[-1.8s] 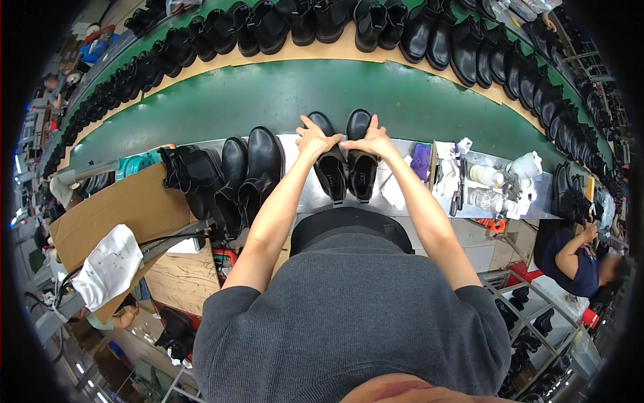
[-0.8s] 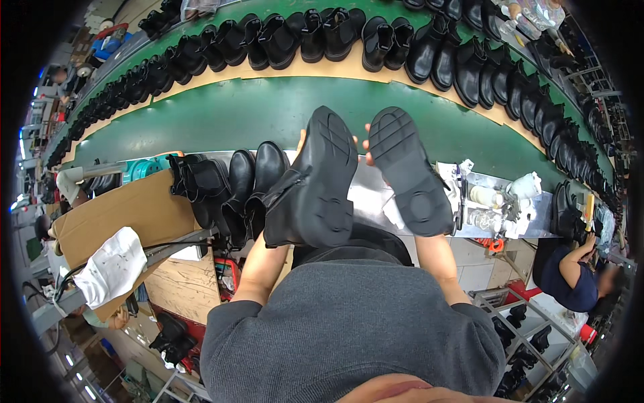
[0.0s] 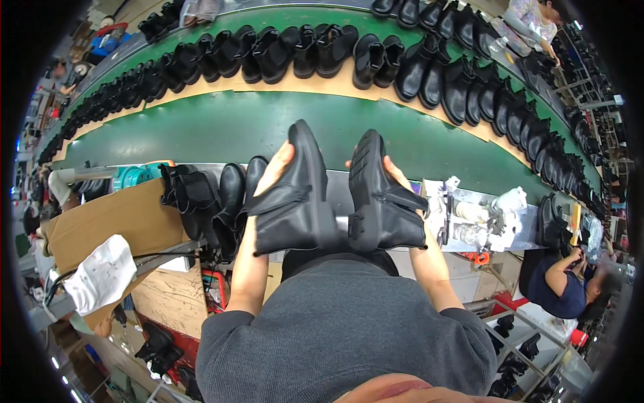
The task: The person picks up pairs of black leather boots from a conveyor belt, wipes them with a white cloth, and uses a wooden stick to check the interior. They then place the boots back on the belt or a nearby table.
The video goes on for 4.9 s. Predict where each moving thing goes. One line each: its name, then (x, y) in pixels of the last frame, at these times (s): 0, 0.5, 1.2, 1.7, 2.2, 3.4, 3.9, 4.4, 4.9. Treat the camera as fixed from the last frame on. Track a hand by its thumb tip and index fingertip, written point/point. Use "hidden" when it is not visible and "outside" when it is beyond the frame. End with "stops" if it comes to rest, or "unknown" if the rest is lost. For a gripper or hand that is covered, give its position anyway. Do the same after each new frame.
black leather ankle boot: (297, 193) (306, 199) (306, 188) (302, 192) (303, 191) (408, 67) stops
black leather ankle boot: (380, 196) (387, 196) (336, 191) (333, 192) (333, 189) (426, 73) stops
black leather ankle boot: (433, 79) (433, 79) (433, 79) (430, 86) (457, 97) (459, 84) (320, 179) (365, 159) (320, 159)
black leather ankle boot: (412, 71) (412, 71) (412, 71) (410, 73) (440, 67) (429, 99) (352, 174) (349, 188) (348, 181)
left hand: (290, 148)/(312, 149) (321, 167)/(305, 146) (316, 225)/(300, 213) (318, 216)/(303, 212) (309, 214)/(305, 200) (406, 65)/(406, 70) (311, 175)/(300, 172) (292, 160)/(319, 174) (309, 164)/(348, 176)
right hand: (386, 157)/(360, 157) (400, 155)/(369, 158) (345, 175)/(359, 163) (418, 67)/(427, 55) (462, 64)/(473, 70) (469, 127)/(475, 115) (356, 196)/(351, 191) (387, 174)/(360, 186) (418, 165)/(380, 169)

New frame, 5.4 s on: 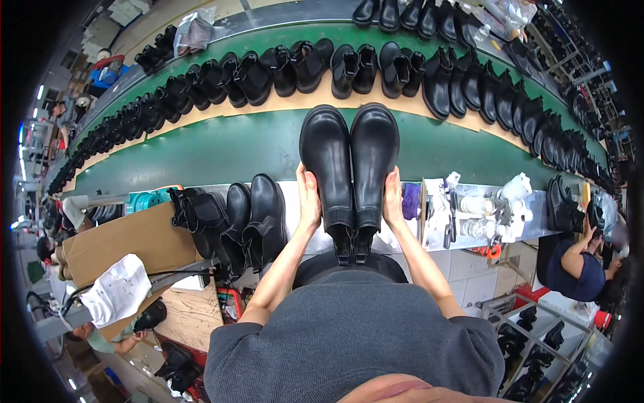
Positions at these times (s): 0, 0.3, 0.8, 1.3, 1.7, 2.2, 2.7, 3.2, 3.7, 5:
black leather ankle boot: (327, 171) (308, 189) (323, 181) (325, 160) (323, 140) (313, 199) (315, 222) stops
black leather ankle boot: (372, 171) (387, 181) (374, 176) (375, 160) (361, 137) (358, 197) (346, 187) (345, 174) (344, 174) (350, 183)
white cloth: (387, 234) (387, 234) (387, 234) (387, 234) (387, 234) (387, 234) (387, 234) (387, 234) (392, 223) (404, 232)
left hand: (306, 172)/(309, 159) (296, 175)/(328, 183) (309, 175)/(319, 176) (302, 175)/(321, 163) (301, 160)/(321, 162) (297, 209)/(312, 206) (357, 170)/(343, 140) (344, 156)/(346, 135) (347, 150)/(347, 134) (359, 160)/(362, 143)
right hand: (389, 172)/(390, 161) (402, 169)/(380, 175) (392, 164)/(384, 164) (397, 159)/(377, 158) (385, 149)/(373, 158) (378, 197)/(366, 195) (368, 192)/(355, 198) (398, 211)/(396, 203) (386, 237)/(386, 232) (410, 228)/(410, 225)

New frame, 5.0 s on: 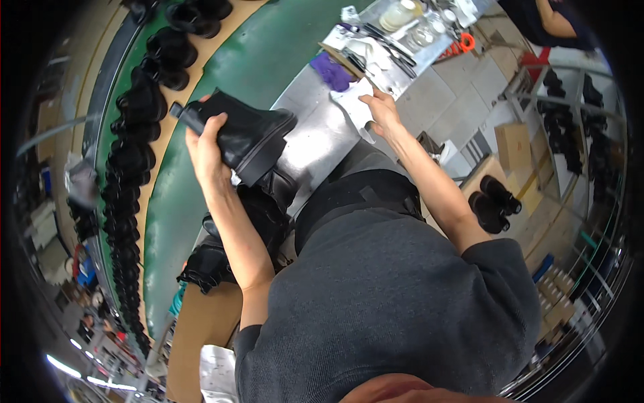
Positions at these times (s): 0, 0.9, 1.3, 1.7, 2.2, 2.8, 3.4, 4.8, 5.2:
black leather ankle boot: (241, 136) (240, 132) (239, 128) (243, 125) (238, 121) (252, 130) (251, 130) (243, 130) (250, 128)
white cloth: (355, 105) (446, 114) (456, 94) (446, 53) (440, 66) (213, 164) (206, 169) (325, 110) (324, 122)
left hand: (222, 114)/(211, 99) (217, 114)/(206, 97) (211, 114)/(201, 98) (221, 110)/(210, 95) (224, 106)/(218, 90) (239, 100)/(237, 87) (238, 97)/(236, 86) (229, 104)/(225, 91) (235, 105)/(231, 91)
right hand: (356, 96)/(355, 92) (438, 90)/(430, 89) (444, 68)/(433, 60) (434, 29)/(429, 26) (435, 35)/(430, 30) (270, 121)/(253, 119) (268, 115)/(250, 118) (308, 87)/(300, 94) (373, 52)/(377, 38)

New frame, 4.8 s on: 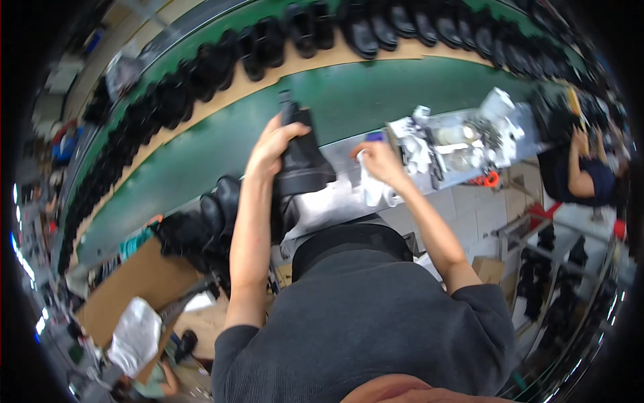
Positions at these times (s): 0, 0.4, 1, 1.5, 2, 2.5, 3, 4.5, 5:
white cloth: (416, 153) (414, 162) (414, 157) (358, 176) (342, 165) (335, 169) (431, 157) (353, 174) (329, 165)
right hand: (362, 153)/(352, 154) (419, 152)/(429, 143) (420, 139)/(416, 135) (361, 157)/(353, 156) (320, 158)/(319, 148) (316, 160)/(321, 154) (437, 143)/(441, 135) (329, 164)/(329, 154) (312, 159)/(316, 153)

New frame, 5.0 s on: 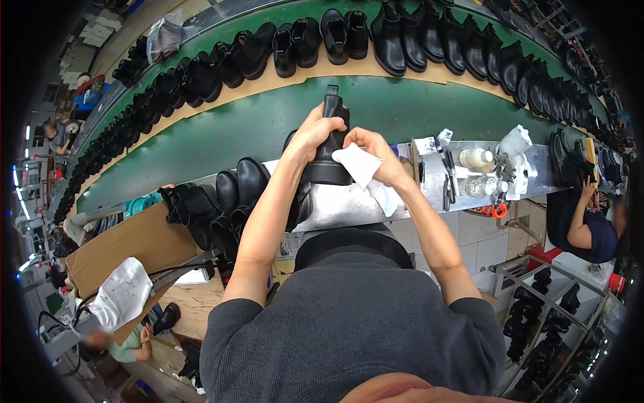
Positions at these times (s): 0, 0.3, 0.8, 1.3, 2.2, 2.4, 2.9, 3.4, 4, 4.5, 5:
black leather ankle boot: (299, 201) (299, 201) (299, 201) (316, 177) (307, 172) (314, 178) (305, 181) (301, 202) (275, 184) (291, 172) (291, 166)
black leather ankle boot: (329, 147) (335, 161) (334, 173) (347, 167) (339, 165) (347, 173) (347, 173) (367, 188) (365, 168) (323, 169) (325, 170)
white cloth: (358, 164) (400, 175) (434, 174) stops
left hand: (343, 125)/(344, 110) (341, 141)/(338, 120) (355, 220)/(356, 198) (306, 181)/(295, 180) (293, 175)/(306, 174) (303, 164)/(299, 173) (307, 162)/(283, 144) (299, 152)/(308, 152) (265, 135)/(275, 131) (284, 184)/(272, 183) (305, 204)/(299, 208)
right hand: (343, 155)/(348, 151) (407, 164)/(398, 156) (383, 192)/(376, 174) (359, 163)/(353, 168) (361, 162)/(349, 163) (354, 160)/(361, 165) (338, 160)/(347, 126) (355, 132)/(336, 146) (348, 119)/(356, 116) (359, 113)/(371, 97) (386, 37)/(390, 27)

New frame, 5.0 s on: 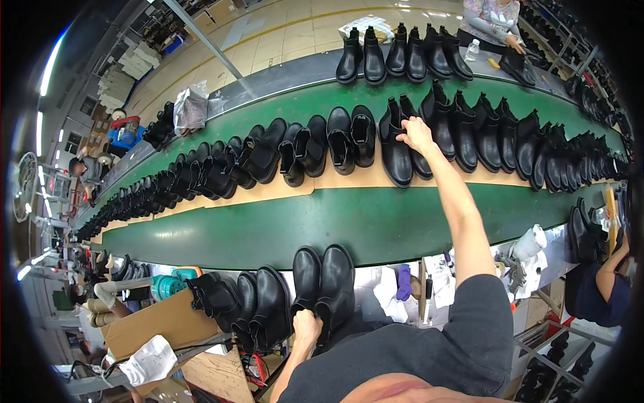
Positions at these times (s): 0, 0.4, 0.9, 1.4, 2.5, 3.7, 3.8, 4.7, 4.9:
black leather ankle boot: (306, 282) (362, 173) (388, 122) (385, 129) (382, 135) stops
black leather ankle boot: (336, 287) (379, 210) (414, 123) (411, 130) (406, 133) stops
pair of black leather boots: (404, 146) (475, 161) (490, 201) (430, 183) (350, 252) stops
flat tan cardboard sheet: (488, 177) (488, 177) (488, 177) (488, 177) (475, 176) (477, 172) stops
left hand: (316, 317)/(311, 319) (337, 239)/(334, 233) (400, 138)/(398, 140) (397, 140)/(394, 139) (318, 201)/(323, 215) (321, 206)/(338, 214) (322, 206)/(339, 214) (357, 220)/(341, 229) (341, 223)/(335, 221)
right hand: (400, 141)/(404, 128) (495, 143)/(510, 141) (508, 207)/(525, 209) (434, 208)/(447, 201) (492, 170)/(493, 180) (493, 171)/(497, 173) (490, 171)/(496, 173) (446, 175)/(448, 176) (432, 186)/(438, 182)

